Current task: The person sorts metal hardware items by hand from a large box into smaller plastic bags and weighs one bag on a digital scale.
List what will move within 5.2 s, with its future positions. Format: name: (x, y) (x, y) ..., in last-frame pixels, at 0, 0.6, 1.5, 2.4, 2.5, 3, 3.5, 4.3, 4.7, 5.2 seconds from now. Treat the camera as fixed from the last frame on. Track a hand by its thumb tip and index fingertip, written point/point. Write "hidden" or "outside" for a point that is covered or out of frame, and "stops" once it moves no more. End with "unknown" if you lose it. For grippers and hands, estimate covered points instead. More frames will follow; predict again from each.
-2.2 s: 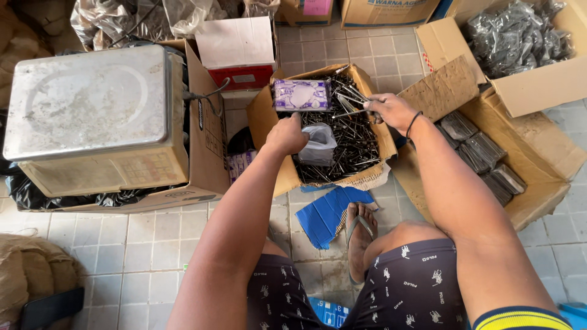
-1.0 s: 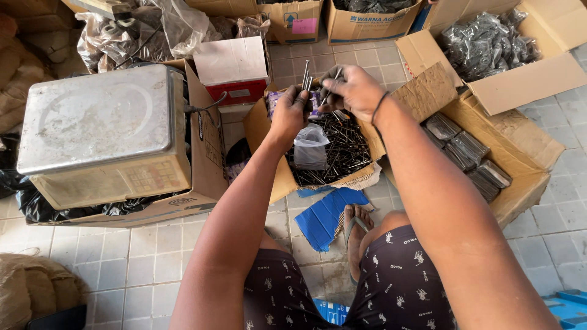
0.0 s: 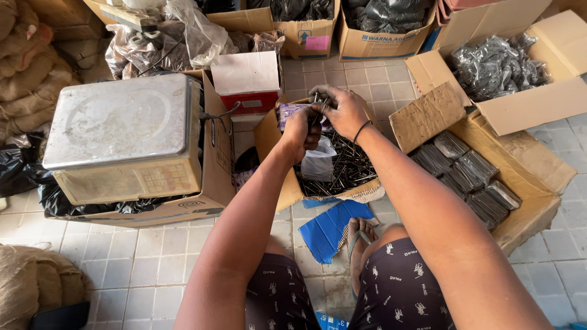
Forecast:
bunch of long metal nails: (318, 103) (316, 119) (322, 103) (325, 94) (325, 94) (325, 121) (318, 141) hidden hidden hidden
left hand: (315, 112)/(318, 119) (318, 117)/(320, 122) (321, 99)/(327, 111) (321, 106)/(326, 112) (322, 105)/(327, 112) (317, 135)/(295, 136) (309, 140)/(306, 140) (311, 138)/(309, 139) (309, 137)/(305, 136) (302, 140)/(299, 134)
right hand: (307, 105)/(309, 90) (313, 100)/(320, 107) (319, 86)/(318, 91) (322, 97)/(321, 92) (322, 99)/(322, 98) (319, 124)/(323, 119) (324, 150)/(323, 151) (325, 153)/(326, 154) (344, 174)/(327, 157) (329, 150)/(336, 135)

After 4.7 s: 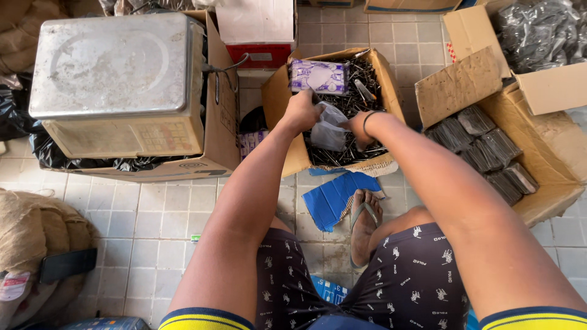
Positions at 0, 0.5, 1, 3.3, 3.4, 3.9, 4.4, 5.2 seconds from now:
small translucent plastic bag: (329, 128) (329, 123) (319, 107) (89, 42) (76, 45) (200, 33) (333, 113) (345, 137)
left hand: (323, 106)/(318, 104) (314, 108)/(311, 101) (295, 86)/(297, 84) unknown
right hand: (359, 151)/(340, 130) (346, 124)/(355, 106) (359, 83)/(341, 78) outside outside outside (346, 94)/(348, 88) (366, 145)/(375, 139)

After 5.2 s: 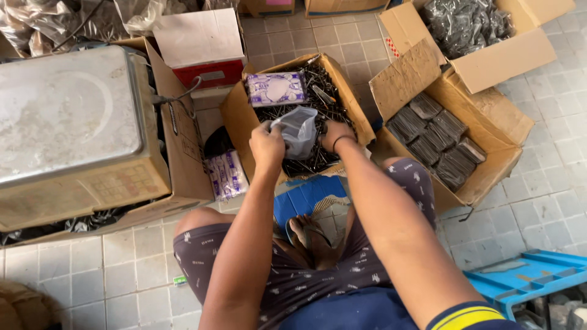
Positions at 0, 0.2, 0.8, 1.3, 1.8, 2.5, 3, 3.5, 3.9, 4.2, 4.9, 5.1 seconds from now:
small translucent plastic bag: (296, 133) (300, 132) (294, 134) (295, 133) (294, 134) (294, 150) stops
bunch of long metal nails: hidden hidden hidden hidden (334, 107) (274, 140) (285, 123) (282, 117) (276, 118) (274, 116) (259, 116) (261, 118)
left hand: (277, 126)/(281, 125) (279, 125)/(283, 123) (273, 123)/(277, 121) (273, 121)/(276, 119) (281, 117)/(272, 111) (267, 122)/(292, 132) (288, 132)/(286, 141) (282, 124)/(286, 134) (284, 123)/(289, 129) (277, 118)/(286, 127) (256, 103)/(270, 105) (265, 108)/(275, 114)
right hand: (319, 137)/(326, 131) (313, 144)/(330, 129) (321, 150)/(320, 145) (327, 139)/(326, 136) (338, 103)/(336, 97) (271, 124)/(269, 121) (279, 112)/(278, 113) (293, 104)/(292, 103) (283, 109)/(282, 102) (280, 110)/(270, 96) (271, 134)/(270, 117) (279, 128)/(272, 112)

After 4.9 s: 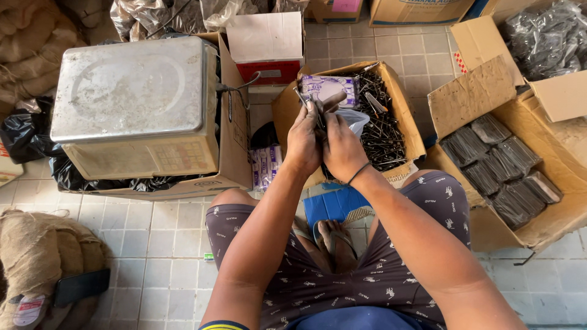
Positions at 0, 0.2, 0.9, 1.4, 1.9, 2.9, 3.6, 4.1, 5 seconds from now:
small translucent plastic bag: (353, 124) (353, 124) (353, 124) (353, 124) (353, 124) (353, 124) (324, 144) (322, 139) (329, 136)
bunch of long metal nails: (314, 110) (315, 112) (313, 120) (323, 125) (333, 110) (354, 101) (333, 113) hidden hidden
left hand: (314, 95)/(327, 99) (321, 102)/(330, 109) (276, 87)/(304, 85) (322, 103)/(319, 116) (315, 92)/(320, 106) (338, 95)/(336, 112) (323, 119)/(321, 117) (333, 115)/(332, 115) (322, 114)/(321, 113)
right hand: (322, 130)/(324, 113) (331, 125)/(326, 109) (323, 123)/(317, 135) (326, 125)/(320, 134) (344, 103)/(342, 102) (346, 100)/(346, 99) (329, 119)/(337, 113) (351, 132)/(351, 130) (359, 125)/(357, 125)

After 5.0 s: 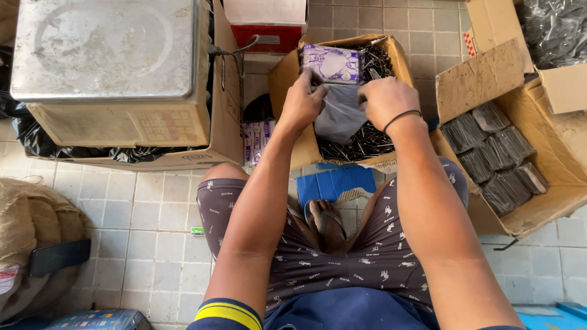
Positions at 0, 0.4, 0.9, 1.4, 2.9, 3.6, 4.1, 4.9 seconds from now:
small translucent plastic bag: (338, 113) (342, 111) (349, 103) (346, 100) (326, 131) stops
bunch of long metal nails: hidden hidden hidden hidden (312, 86) (320, 96) (316, 78) (323, 84)
left hand: (327, 87)/(325, 86) (326, 92)/(323, 87) (320, 101)/(316, 90) (323, 98)/(322, 91) (286, 47)/(301, 58) (315, 66)/(317, 86) (310, 65)/(315, 86) (321, 67)/(320, 94)
right hand: (364, 103)/(362, 102) (385, 95)/(390, 95) (358, 102)/(364, 98) (365, 97)/(364, 101) (322, 92)/(325, 93) (317, 79)/(317, 80) (297, 83)/(311, 59) (324, 57)/(324, 64)

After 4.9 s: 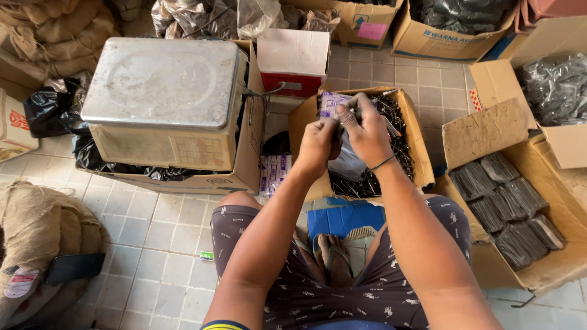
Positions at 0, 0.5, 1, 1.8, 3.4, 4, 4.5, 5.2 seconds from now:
small translucent plastic bag: (347, 161) (347, 161) (347, 156) (350, 151) (113, 50) (103, 44) (111, 41) (115, 29)
bunch of long metal nails: (338, 130) (358, 114) (352, 138) hidden hidden hidden hidden hidden
left hand: (338, 116)/(336, 138) (334, 110)/(332, 120) (339, 132)/(336, 131) (339, 129)/(339, 128) (75, 4)/(61, 9) (78, 12)/(60, 8) (65, 2)/(60, 13) (303, 51)/(298, 54)
right hand: (341, 109)/(340, 113) (353, 113)/(356, 108) (354, 140)/(356, 136) (349, 134)/(367, 130) outside outside outside (318, 41)/(322, 40)

